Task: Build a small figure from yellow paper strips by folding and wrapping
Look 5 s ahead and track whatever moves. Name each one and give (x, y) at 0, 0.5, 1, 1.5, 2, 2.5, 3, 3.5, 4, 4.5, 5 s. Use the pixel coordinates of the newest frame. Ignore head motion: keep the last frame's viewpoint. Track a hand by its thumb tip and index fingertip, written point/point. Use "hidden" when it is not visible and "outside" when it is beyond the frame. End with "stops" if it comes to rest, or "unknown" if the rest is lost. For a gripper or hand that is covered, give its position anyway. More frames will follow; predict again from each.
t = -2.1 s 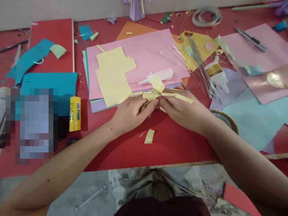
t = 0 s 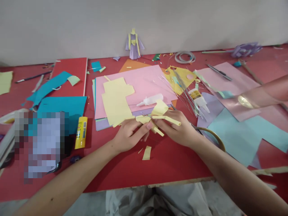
yellow paper stick figure: (146, 120) (144, 119) (143, 116) (144, 115) (145, 114) (143, 113) (147, 125) (153, 122) (153, 121) (152, 119) (151, 119)
wide yellow paper strip: (160, 109) (180, 99) (174, 103) (159, 108) (162, 105) (162, 107) (176, 96) (173, 103) (179, 107) (178, 103) (181, 104)
left hand: (151, 123)/(144, 141) (151, 122)/(142, 141) (150, 118)/(144, 136) (149, 117)/(144, 135) (150, 117)/(144, 134) (147, 116)/(146, 136) (152, 129)/(152, 145) (154, 127)/(149, 140) (155, 125)/(153, 121) (154, 122)/(150, 125) (153, 121)/(146, 124)
right hand: (154, 119)/(156, 126) (172, 99)/(176, 117) (165, 104)/(169, 119) (152, 113)/(155, 121) (150, 115)/(156, 126) (156, 108)/(156, 115) (166, 98)/(164, 103) (160, 115)/(156, 119) (158, 121)/(158, 122) (157, 116)/(157, 115) (158, 117)/(160, 115)

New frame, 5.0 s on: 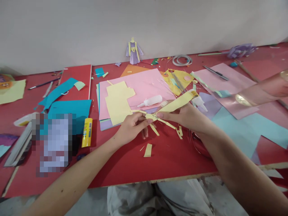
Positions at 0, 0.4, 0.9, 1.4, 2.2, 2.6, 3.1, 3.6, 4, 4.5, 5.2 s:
yellow paper stick figure: (151, 118) (151, 117) (151, 118) (152, 117) (148, 114) (148, 117) (145, 115) (147, 116) (149, 114) (148, 116) (141, 119)
wide yellow paper strip: (177, 103) (174, 102) (172, 102) (171, 101) (171, 98) (173, 97) (170, 100) (169, 101) (166, 104) (157, 112) (148, 121)
left hand: (153, 120)/(147, 123) (152, 120)/(146, 123) (153, 120)/(147, 123) (154, 121)/(150, 123) (150, 116)/(147, 120) (148, 116)/(147, 121) (144, 115)/(136, 94) (144, 116)/(148, 110) (155, 125)/(151, 121) (143, 116)/(145, 120) (139, 113)/(138, 122)
right hand: (157, 115)/(159, 114) (156, 113)/(159, 113) (156, 117)/(158, 117) (156, 117)/(156, 116) (162, 100)/(160, 106) (165, 97)/(163, 102) (161, 101)/(158, 105) (159, 102)/(156, 107) (156, 108)/(155, 110) (151, 117)/(154, 119) (148, 124)/(160, 129)

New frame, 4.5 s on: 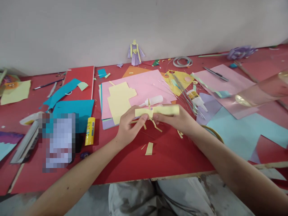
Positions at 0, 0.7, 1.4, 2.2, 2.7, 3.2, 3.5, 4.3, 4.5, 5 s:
yellow paper stick figure: (150, 115) (142, 118) (141, 119) (142, 115) (140, 116) (141, 119) (143, 118) (143, 122) stops
wide yellow paper strip: (158, 111) (150, 120) (152, 125) (156, 129) (154, 125) (153, 121) (153, 120) (155, 125) (156, 126) (157, 126)
large scissors with red and gold handles: (200, 128) (200, 128) (192, 127) (185, 138) (175, 145) (173, 145) (171, 145) stops
left hand: (145, 115)/(147, 119) (141, 112)/(140, 121) (145, 116)/(146, 120) (151, 120)/(152, 108) (149, 122)/(146, 99) (152, 127)/(146, 99) (153, 127)/(147, 99) (157, 132)/(152, 103) (157, 134)/(152, 103) (160, 135)/(150, 100)
right hand: (153, 116)/(155, 118) (150, 123)/(161, 128) (201, 142)/(198, 133) (173, 146)/(174, 129) (166, 154)/(166, 137) (165, 155)/(164, 141) (162, 155)/(162, 144) (162, 152)/(165, 145) (162, 150)/(166, 147) (159, 149)/(161, 141)

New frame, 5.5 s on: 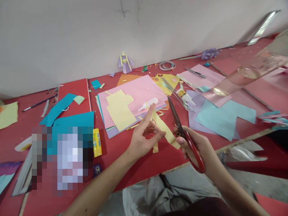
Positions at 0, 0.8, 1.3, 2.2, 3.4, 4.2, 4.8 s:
wide yellow paper strip: (166, 130) (166, 130) (169, 133) (170, 132) (153, 122) (154, 119) (155, 103)
large scissors with red and gold handles: (182, 133) (182, 132) (182, 134) (186, 132) (188, 118) (192, 113) (192, 113)
left hand: (165, 134)/(154, 106) (166, 133)/(170, 119) (168, 138)/(174, 124) (154, 119)/(159, 115) (147, 116)/(145, 109) (146, 117)/(147, 109) (149, 124)/(151, 115)
right hand: (174, 137)/(172, 134) (171, 143)/(174, 130) (171, 138)/(172, 133) (174, 137)/(176, 134) (189, 126)/(185, 118) (148, 111)/(149, 112) (155, 103)/(156, 105)

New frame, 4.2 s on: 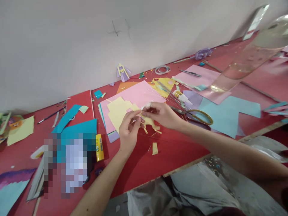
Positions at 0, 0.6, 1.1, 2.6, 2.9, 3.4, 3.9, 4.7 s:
yellow paper stick figure: (144, 122) (150, 122) (148, 123) (139, 115) (137, 115) (139, 116) (142, 115) (151, 138)
wide yellow paper strip: (149, 121) (150, 106) (149, 118) (161, 93) (150, 115) (147, 117) (144, 115) (151, 139)
left hand: (141, 119)/(142, 112) (148, 126)/(148, 118) (147, 124)/(144, 119) (140, 116)/(139, 117) (137, 114)/(137, 116) (140, 116)/(138, 115) (142, 116)/(144, 117) (149, 127)/(150, 121)
right hand: (143, 114)/(144, 115) (150, 106)/(151, 108) (147, 117)/(147, 117) (160, 95)/(162, 100) (149, 111)/(151, 116) (146, 114)/(147, 118) (146, 114)/(147, 118) (153, 135)/(157, 136)

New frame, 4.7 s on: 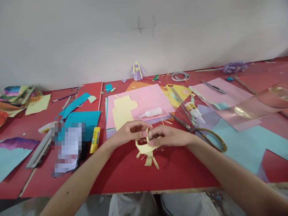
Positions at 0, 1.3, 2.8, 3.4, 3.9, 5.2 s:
yellow paper stick figure: (148, 147) (146, 120) (147, 115) (145, 117) (147, 119) (147, 120)
wide yellow paper strip: (147, 148) (151, 118) (152, 119) (149, 126) (151, 127) (152, 127)
left hand: (149, 135)/(152, 129) (141, 119)/(140, 117) (151, 131)/(152, 125) (148, 130)/(152, 126) (148, 132)/(151, 128) (150, 135)/(154, 132)
right hand: (150, 145)/(154, 147) (155, 114)/(154, 121) (155, 116)/(152, 116) (149, 120)/(150, 125) (148, 122)/(149, 125) (148, 122)/(152, 128)

